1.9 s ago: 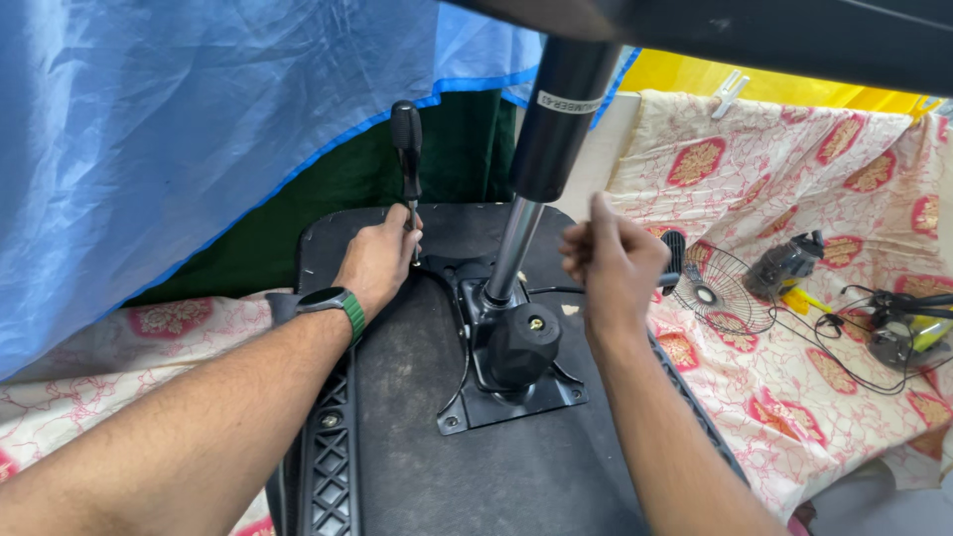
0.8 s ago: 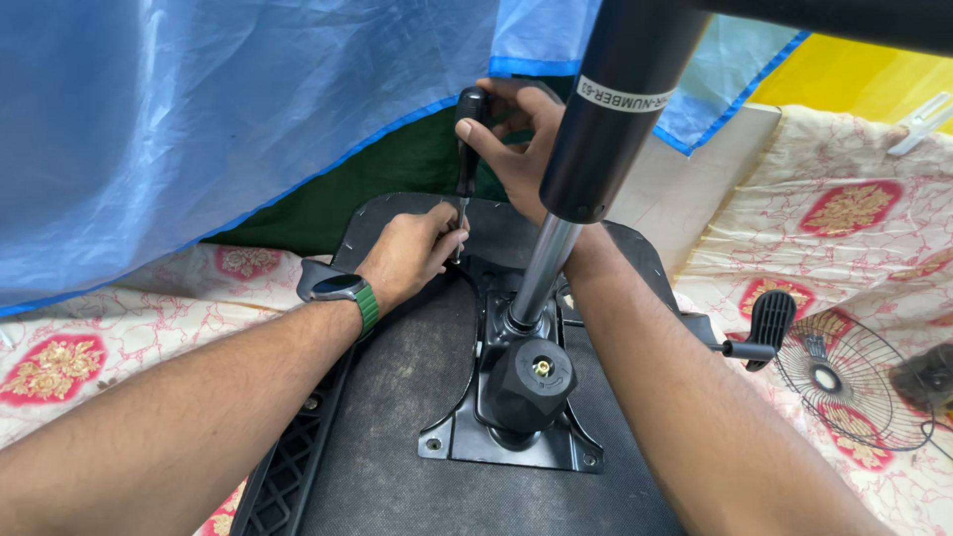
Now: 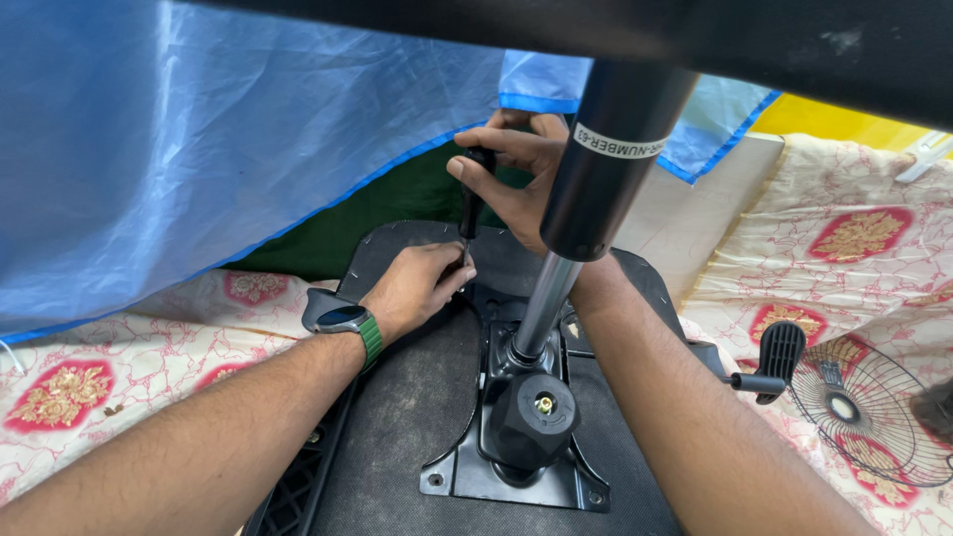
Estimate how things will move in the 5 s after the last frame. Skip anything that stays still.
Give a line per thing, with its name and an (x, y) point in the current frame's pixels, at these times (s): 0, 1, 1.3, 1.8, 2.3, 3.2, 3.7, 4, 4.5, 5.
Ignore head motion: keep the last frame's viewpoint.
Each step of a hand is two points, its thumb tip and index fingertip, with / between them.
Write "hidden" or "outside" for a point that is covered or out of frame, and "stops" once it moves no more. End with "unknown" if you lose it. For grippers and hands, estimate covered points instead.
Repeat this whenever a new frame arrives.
left hand: (473, 271)/(464, 270) (452, 284)/(450, 280) (456, 285)/(451, 280) (463, 286)/(451, 279) (460, 286)/(451, 280) (459, 289)/(454, 281) (456, 286)/(452, 279) (446, 281)/(451, 279) (440, 279)/(451, 279) (447, 287)/(452, 283)
right hand: (451, 161)/(456, 135) (470, 150)/(465, 135) (461, 153)/(457, 135) (460, 163)/(462, 130) (457, 172)/(461, 136) (458, 175)/(460, 129) (469, 169)/(469, 124) (468, 169)/(473, 126) (454, 172)/(474, 141) (451, 172)/(455, 125)

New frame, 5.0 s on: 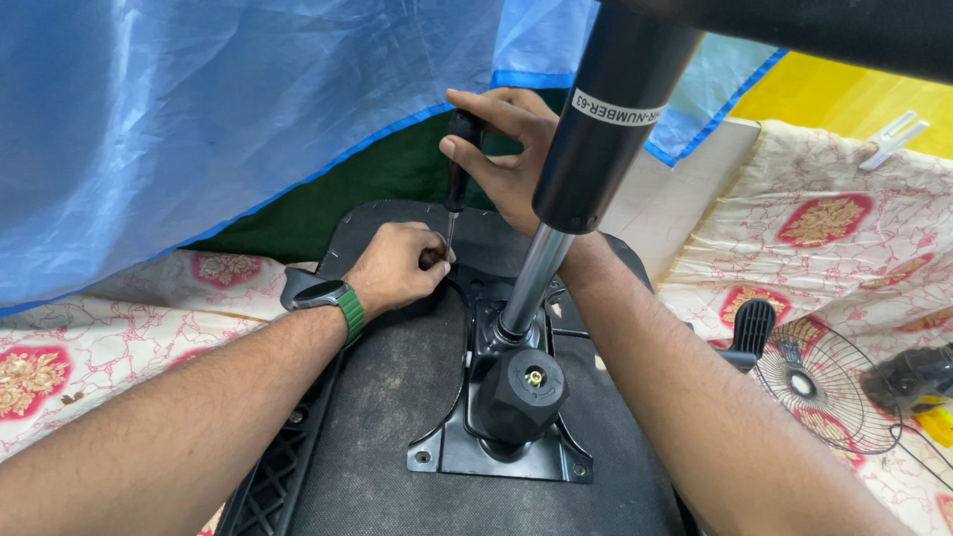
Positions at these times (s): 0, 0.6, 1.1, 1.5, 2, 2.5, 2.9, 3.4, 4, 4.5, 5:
black-handled screwdriver: (456, 188) (462, 184) (458, 194) (460, 190) (458, 188) (455, 191) (457, 194) (494, 194) (498, 248) stops
right hand: (446, 139)/(449, 90) (458, 130)/(454, 95) (442, 140)/(451, 109) (459, 134)/(450, 101) (463, 135)/(453, 100) (459, 139)/(451, 100) (450, 151)/(459, 103) (524, 144)/(543, 129) (573, 226)/(572, 229) (570, 230)/(567, 237) (567, 228)/(564, 236)

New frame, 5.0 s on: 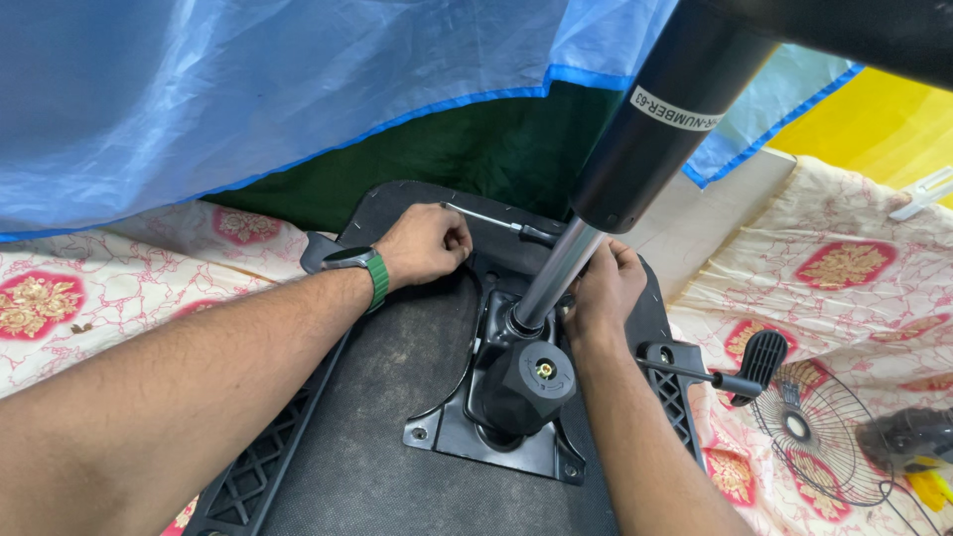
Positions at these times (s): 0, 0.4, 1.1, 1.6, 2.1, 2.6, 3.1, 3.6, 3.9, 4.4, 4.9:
black-handled screwdriver: (538, 235) (538, 235) (538, 235) (548, 238) (559, 241) (562, 248) (563, 245) (561, 246) (558, 242) (555, 230) (555, 213)
left hand: (466, 250)/(462, 250) (467, 250)/(461, 250) (469, 255)/(461, 250) (463, 233)/(462, 211) (475, 249)/(468, 245) (456, 240)/(467, 242) (452, 237)/(464, 238) (451, 245)/(466, 246) stops
right hand: (595, 231)/(590, 238) (587, 232)/(577, 242) (559, 229)/(560, 243) (588, 233)/(577, 245) (592, 231)/(588, 238) (602, 229)/(593, 243) (601, 229)/(594, 247) (599, 227)/(591, 238) (590, 226)/(589, 235) (556, 210)/(603, 199) (560, 199)/(585, 174)

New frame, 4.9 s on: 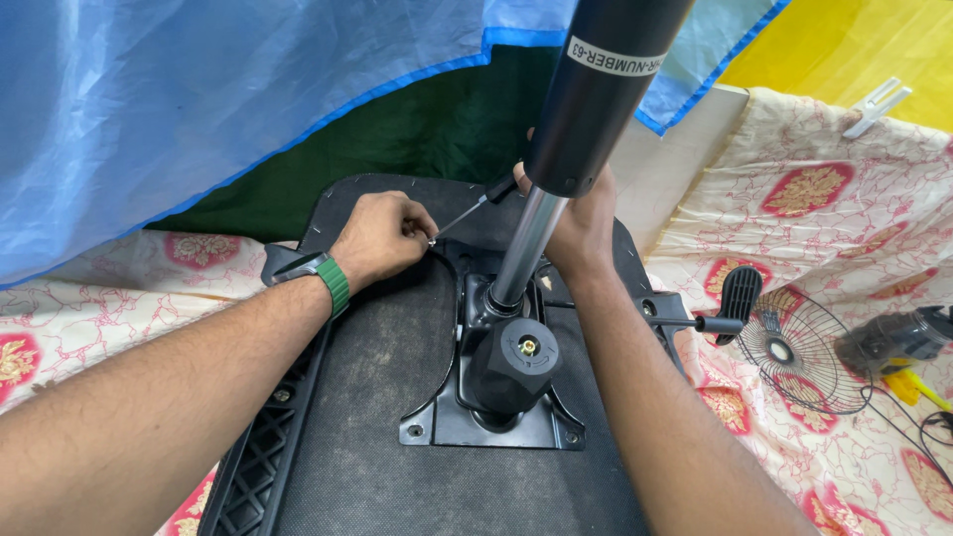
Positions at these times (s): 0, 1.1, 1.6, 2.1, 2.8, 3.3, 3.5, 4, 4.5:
black-handled screwdriver: (503, 186) (498, 169) (500, 177) (489, 164) (483, 165) (474, 158) (476, 164) stops
left hand: (416, 237)/(430, 234) (428, 238)/(432, 232) (428, 239)/(432, 232) stops
right hand: (517, 170)/(540, 140) (516, 131)/(549, 92) (514, 138)/(548, 128) (499, 133)/(522, 77) (496, 139)/(512, 75) (493, 120)/(506, 57) (484, 121)/(497, 72) (469, 126)/(488, 74) (456, 124)/(488, 92)

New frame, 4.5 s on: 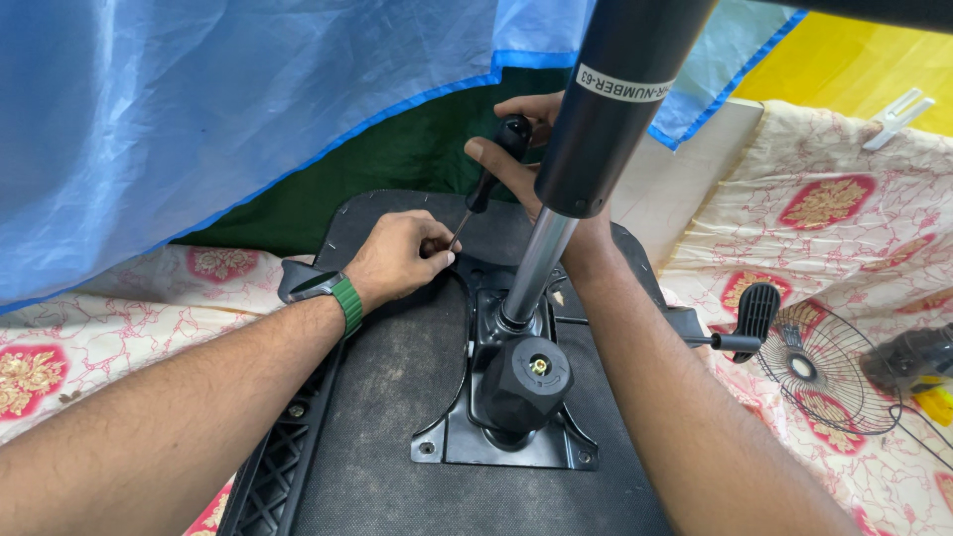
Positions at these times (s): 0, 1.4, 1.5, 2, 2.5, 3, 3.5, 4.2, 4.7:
right hand: (468, 147)/(499, 115) (490, 132)/(502, 89) (503, 132)/(518, 78) (514, 147)/(535, 95) (492, 152)/(523, 118) (494, 150)/(526, 94) (490, 141)/(512, 104) (504, 141)/(525, 86) (479, 157)/(506, 99)

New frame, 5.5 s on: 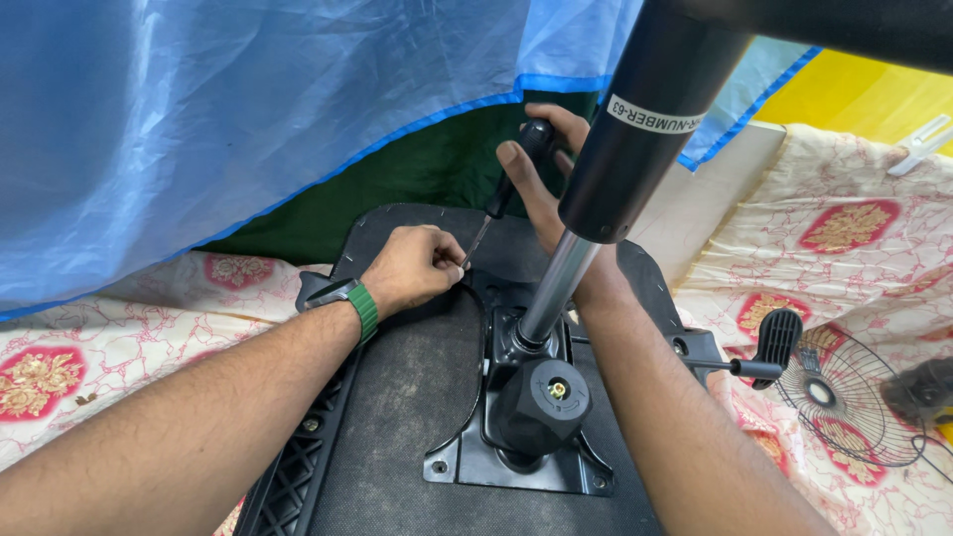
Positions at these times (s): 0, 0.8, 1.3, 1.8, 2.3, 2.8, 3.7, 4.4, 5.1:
black-handled screwdriver: (503, 192) (507, 203) (510, 203) (511, 202) (520, 216) (531, 208) (528, 216) stops
left hand: (456, 272)/(460, 264) (449, 277)/(463, 270) (450, 275)/(466, 267) (457, 271)/(461, 267) (453, 272)/(460, 266) (454, 272)/(460, 265) (448, 270)/(458, 266) (463, 274)/(444, 275) (463, 275)/(456, 269)
right hand: (504, 152)/(533, 115) (514, 159)/(536, 129) (518, 160)/(534, 131) (524, 164)/(558, 116) (530, 193)/(542, 180) (509, 213)/(523, 194) (501, 221)/(507, 216) stops

